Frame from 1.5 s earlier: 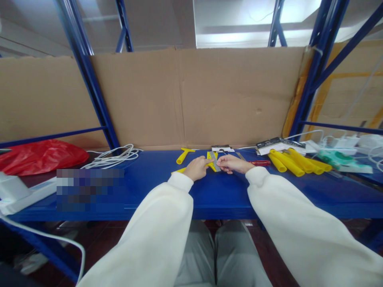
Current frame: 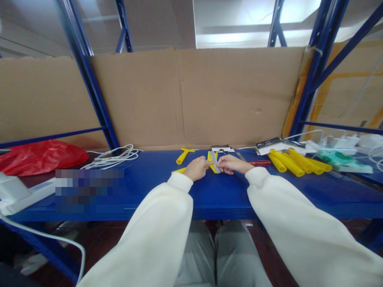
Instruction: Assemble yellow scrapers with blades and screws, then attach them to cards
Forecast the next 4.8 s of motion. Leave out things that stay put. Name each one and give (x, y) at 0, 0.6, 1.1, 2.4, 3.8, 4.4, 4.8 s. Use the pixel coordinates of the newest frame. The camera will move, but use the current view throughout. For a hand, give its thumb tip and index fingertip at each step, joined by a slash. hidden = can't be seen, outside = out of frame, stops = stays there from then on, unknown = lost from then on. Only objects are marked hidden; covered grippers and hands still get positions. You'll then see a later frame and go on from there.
metal scraper blade: (215, 163) (218, 169) (220, 169) (215, 160) (212, 169) stops
yellow clamp plate: hidden (214, 155) (214, 155) hidden (213, 155) (217, 154) (221, 147)
left hand: (207, 167)/(214, 162) (209, 169)/(216, 165) (211, 170)/(219, 166) (208, 164)/(215, 161) (204, 170)/(210, 169) stops
right hand: (215, 166)/(220, 167) (214, 163)/(217, 163) (213, 159)/(219, 161) (214, 165)/(217, 165) (212, 159)/(214, 155) (220, 155)/(220, 153) (226, 143)/(224, 145)

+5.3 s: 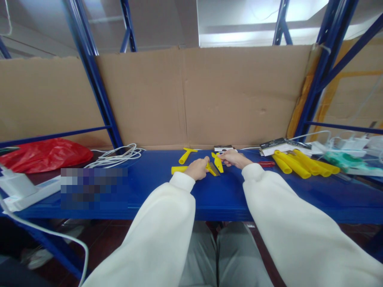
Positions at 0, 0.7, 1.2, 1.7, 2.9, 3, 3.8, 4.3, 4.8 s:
metal scraper blade: (214, 169) (217, 169) (219, 169) (221, 169) (220, 169) (220, 169) (221, 170) stops
yellow clamp plate: (218, 164) (213, 169) (213, 170) (217, 167) (216, 168) (217, 168) (218, 169) stops
left hand: (207, 171)/(208, 163) (207, 171)/(209, 163) (206, 170)/(210, 169) (210, 167)/(214, 167) (209, 170)/(215, 165) (210, 170)/(215, 165) (211, 172)/(216, 167) stops
right hand: (214, 156)/(220, 158) (208, 160)/(215, 163) (213, 157)/(217, 159) (214, 159)/(214, 158) (231, 153)/(229, 153) (236, 154)/(233, 154) (232, 157)/(227, 157) (231, 157)/(228, 159) (224, 157)/(225, 159)

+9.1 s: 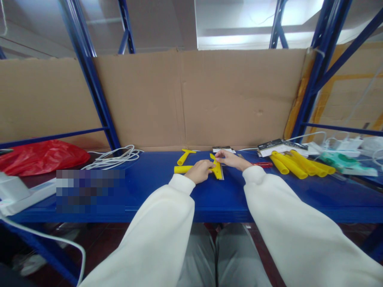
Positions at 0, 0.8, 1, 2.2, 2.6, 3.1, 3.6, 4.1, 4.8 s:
yellow scraper handle: (196, 170) (193, 168) (193, 168) (189, 166) (188, 165) (188, 165) (189, 164) (194, 165) (193, 165)
metal scraper blade: (222, 171) hidden hidden hidden hidden hidden (217, 165) (222, 170) (221, 168)
yellow clamp plate: (218, 171) (214, 165) (214, 165) (211, 164) (212, 164) (212, 164) (213, 164) (218, 169) (217, 167)
left hand: (210, 171)/(215, 168) (206, 166)/(211, 164) (206, 167)/(211, 163) (203, 163)/(210, 158) (204, 162)/(209, 157) (203, 162)/(210, 157) (204, 164)/(212, 158) (209, 165)/(217, 162) (209, 165)/(216, 160)
right hand: (214, 159)/(215, 157) (211, 165)/(212, 166) (210, 165)/(212, 166) (207, 164)/(210, 166) (208, 161)/(212, 164) (209, 157)/(215, 162) (211, 159)/(216, 163) (219, 155)/(222, 157) (218, 157)/(222, 158)

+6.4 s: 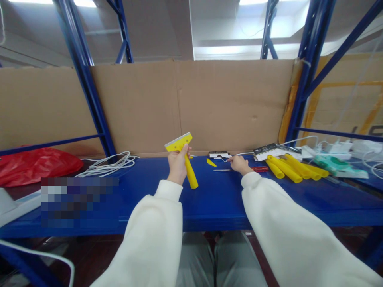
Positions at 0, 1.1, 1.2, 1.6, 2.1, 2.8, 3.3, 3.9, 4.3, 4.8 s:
yellow scraper handle: (187, 165) (195, 187) stops
yellow clamp plate: (180, 144) (203, 165) (203, 165) (203, 167) (202, 166) stops
small metal screw: hidden hidden hidden hidden (224, 161) (207, 166) (207, 166) (208, 166) hidden hidden
left hand: (190, 142)/(187, 145) (210, 169)/(209, 169) (210, 169)/(209, 170) (210, 171)/(208, 172) (209, 169)/(209, 170) (206, 169)/(207, 168) (206, 169)/(207, 168) (208, 169)/(209, 167) (207, 170)/(209, 167) (208, 169)/(207, 168)
right hand: (232, 162)/(226, 160) (229, 163)/(226, 163) (228, 163)/(227, 164) (228, 164)/(227, 165) (223, 160)/(225, 164) (203, 166)/(211, 168) stops

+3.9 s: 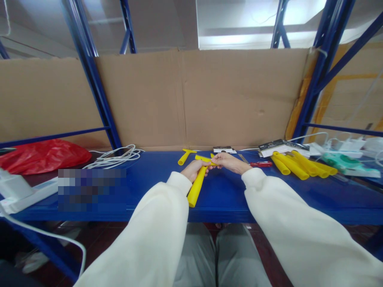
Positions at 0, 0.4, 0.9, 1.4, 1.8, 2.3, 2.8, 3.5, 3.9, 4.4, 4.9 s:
yellow scraper handle: (198, 180) (198, 181) (198, 180) (198, 180) (198, 180) (193, 173) (187, 165) (190, 166) (191, 168) (193, 168) (193, 164)
metal scraper blade: hidden hidden hidden hidden hidden (200, 143) (195, 138) (197, 136) (198, 138) stops
yellow clamp plate: (205, 160) (205, 160) (205, 159) (204, 159) (204, 158) (200, 148) (196, 144) (197, 142) (197, 143) (198, 144) (199, 141)
small metal screw: (212, 160) hidden hidden hidden hidden hidden (204, 145) (204, 143) (204, 144) hidden hidden
left hand: (212, 164)/(213, 162) (211, 165)/(213, 162) (212, 163)/(211, 163) (212, 163)/(210, 163) (210, 162)/(209, 162) (205, 151)/(204, 157) (205, 149)/(198, 157) (206, 145)/(198, 152) (209, 145)/(201, 150) (208, 147)/(203, 149) (209, 143)/(201, 145)
right hand: (207, 162)/(212, 163) (207, 162)/(212, 163) (207, 162)/(212, 162) (207, 161)/(212, 161) (209, 159)/(214, 161) (215, 143)/(219, 149) (213, 141)/(215, 147) (211, 140)/(213, 145) (207, 141)/(209, 146) (205, 143)/(210, 146) (212, 138)/(215, 137)

